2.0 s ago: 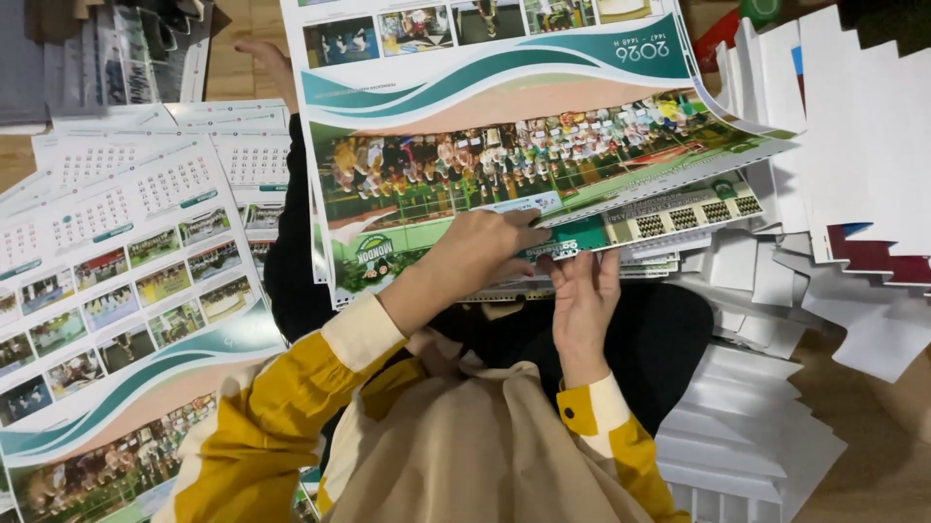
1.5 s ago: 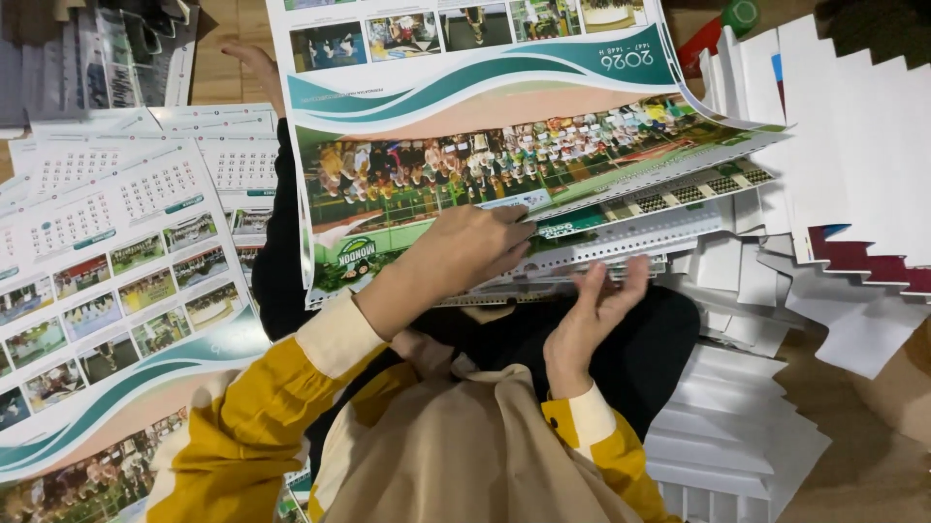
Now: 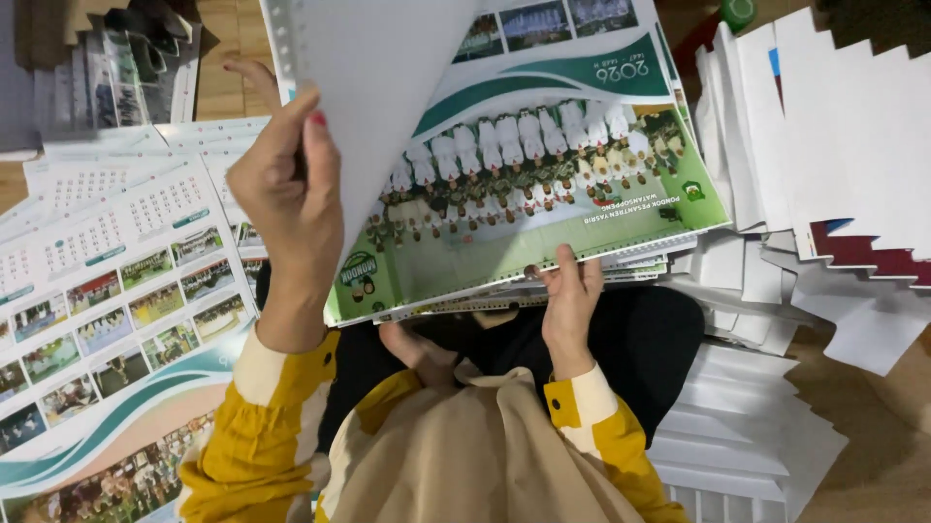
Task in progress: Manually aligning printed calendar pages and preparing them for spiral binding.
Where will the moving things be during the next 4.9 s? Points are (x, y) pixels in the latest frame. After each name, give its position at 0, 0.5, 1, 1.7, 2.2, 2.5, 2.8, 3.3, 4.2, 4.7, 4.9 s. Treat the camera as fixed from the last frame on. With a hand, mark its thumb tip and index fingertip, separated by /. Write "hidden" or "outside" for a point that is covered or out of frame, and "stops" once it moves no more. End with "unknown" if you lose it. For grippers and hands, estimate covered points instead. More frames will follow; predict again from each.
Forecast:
set of printed 2026 calendar pages: (381, 80) (401, 82) (490, 117) (472, 129) (462, 124) (464, 113) (465, 97) (465, 84) outside outside outside
left hand: (317, 115)/(331, 95) (371, 162)/(382, 129) (522, 279)/(536, 261) (439, 314)/(502, 293) (288, 226)/(250, 203) (306, 230)/(266, 211) (251, 186)/(260, 190) (313, 116)/(273, 127) outside outside (308, 62)/(260, 38)
right hand: (564, 246)/(570, 251) (575, 254)/(568, 253) (583, 258)/(568, 252) (761, 242)/(680, 214) (670, 219)/(658, 222) (657, 219)/(673, 209) (680, 167)/(671, 162) (653, 107)/(644, 107) outside (733, 34)/(770, 10) (661, 98)/(713, 100)

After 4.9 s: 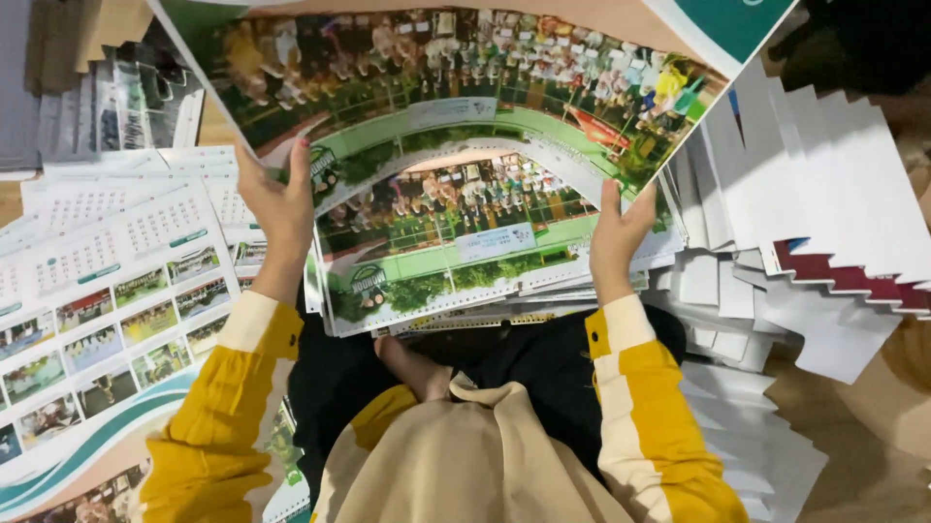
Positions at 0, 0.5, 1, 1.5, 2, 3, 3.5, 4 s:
set of printed 2026 calendar pages: (458, 51) (477, 167) (475, 198) (473, 202) (474, 198) stops
left hand: (308, 142)/(267, 122) (327, 245)/(270, 223) (331, 315)/(292, 260) (330, 344)/(292, 297) (337, 341)/(292, 296) (350, 342)/(300, 298) (509, 343)/(509, 278) (539, 301)/(545, 287)
right hand: (614, 178)/(658, 179) (645, 268)/(648, 247) (636, 293)/(657, 262) (623, 316)/(647, 267) (623, 312)/(659, 269) (637, 312)/(670, 273) (647, 306)/(671, 276) (676, 306)/(674, 297)

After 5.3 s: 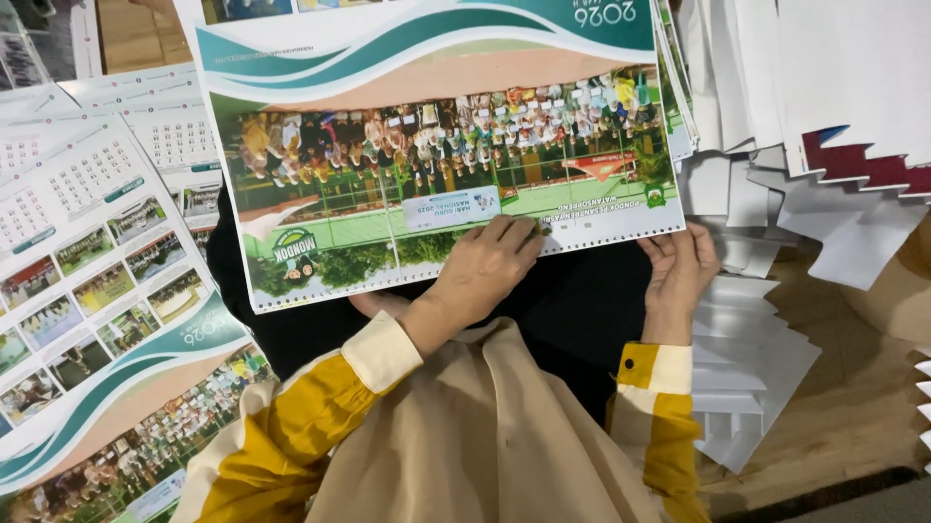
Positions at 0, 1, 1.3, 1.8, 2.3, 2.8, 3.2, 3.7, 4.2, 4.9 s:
set of printed 2026 calendar pages: (433, 102) (436, 105) (436, 99) (434, 55) (429, 3) outside outside outside (432, 118) (438, 137)
left hand: (535, 248)/(538, 238) (528, 253)/(533, 239) (529, 251)/(535, 237) (205, 193)/(167, 169) (110, 64)/outside outside (102, 19)/outside (89, 102)/(24, 26) (248, 168)/(200, 147) (454, 293)/(455, 261)
right hand: (679, 223)/(678, 233) (674, 228)/(675, 218) (677, 226)/(678, 219) (673, 180)/(662, 189) (608, 47)/(632, 59) outside (679, 1)/outside (719, 123)/(762, 86) (637, 164)/(669, 136) (690, 237)/(694, 224)

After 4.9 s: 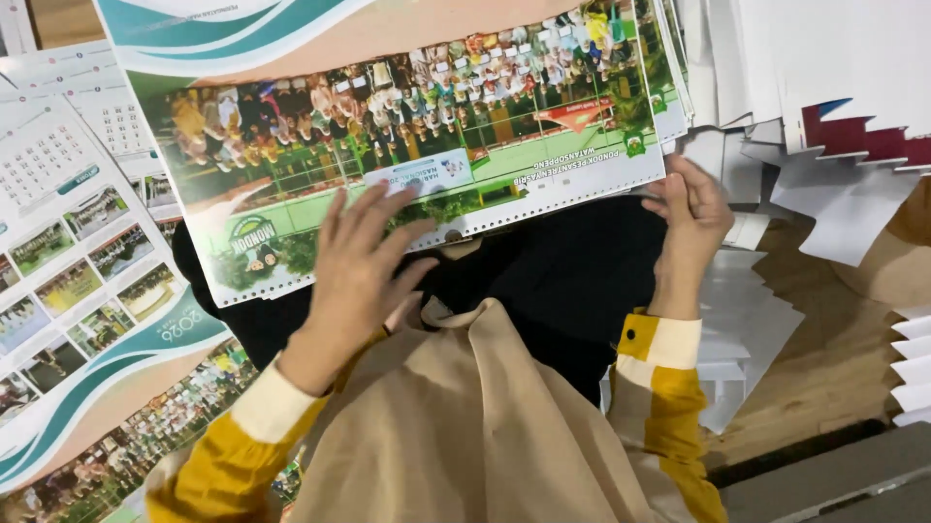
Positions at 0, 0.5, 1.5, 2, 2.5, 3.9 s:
set of printed 2026 calendar pages: (400, 87) (392, 90) (387, 74) stops
accordion-folded white paper: (739, 323) (739, 323) (747, 344) (822, 267) outside hidden
left hand: (431, 254)/(427, 221) (470, 232)/(466, 216) (466, 236)/(466, 215) (463, 232)/(457, 215) (463, 230)/(456, 213) (477, 234)/(483, 212)
right hand: (674, 173)/(678, 159) (683, 195)/(680, 185) (727, 393)/(719, 390) unknown

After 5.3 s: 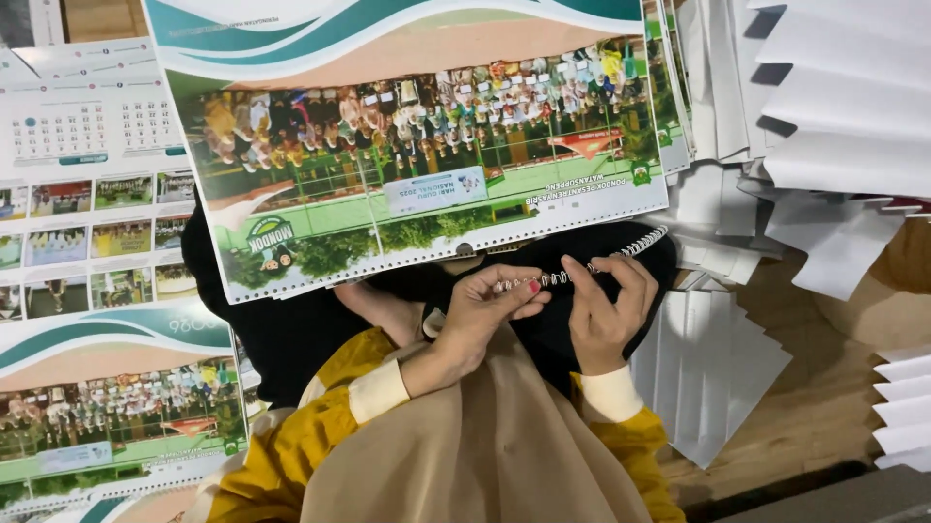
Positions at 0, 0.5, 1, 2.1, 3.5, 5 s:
white wire binding coil: (582, 270) (579, 264) (575, 240) (576, 230) (577, 228) (569, 229)
left hand: (537, 286)/(539, 273) (527, 278)/(523, 262) (530, 249)/(523, 255) (524, 239)/(519, 256) (516, 236)/(504, 262) (521, 242)/(490, 262)
right hand: (586, 270)/(578, 257) (621, 250)/(602, 237) (617, 224)/(603, 227) (614, 208)/(607, 231) (613, 213)/(606, 237) (599, 219)/(596, 214)

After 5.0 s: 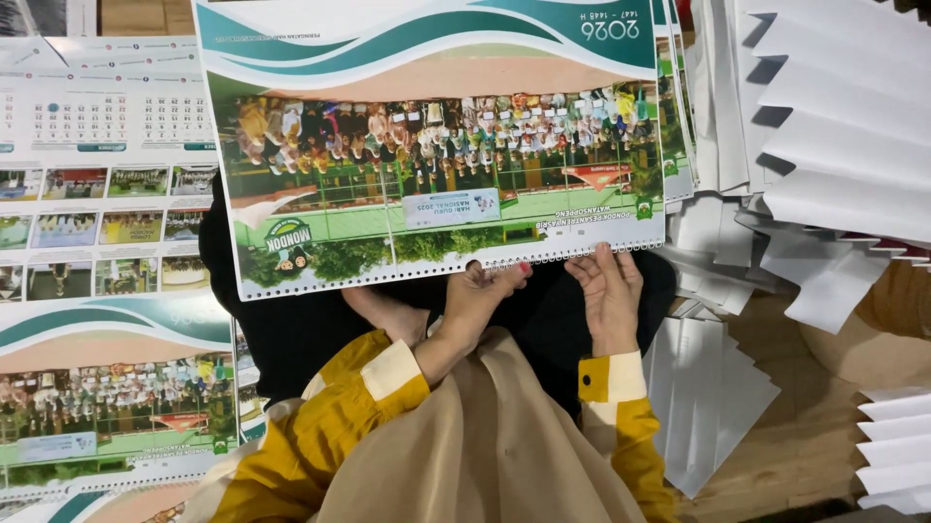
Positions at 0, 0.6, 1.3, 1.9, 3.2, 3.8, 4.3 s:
white wire binding coil: hidden hidden hidden hidden (462, 279) (524, 323) (428, 300)
left hand: (529, 263)/(498, 281) (523, 255)/(518, 283) (495, 321)/(507, 323) (495, 319)/(508, 324) (413, 292)/(416, 274) (432, 358)/(441, 313) (409, 307)/(422, 293)
right hand: (604, 247)/(601, 242) (611, 251)/(610, 257) (610, 416)/(636, 433) (598, 413)/(608, 424) (507, 273)/(501, 253) (514, 316)/(524, 292) (448, 338)/(448, 337)

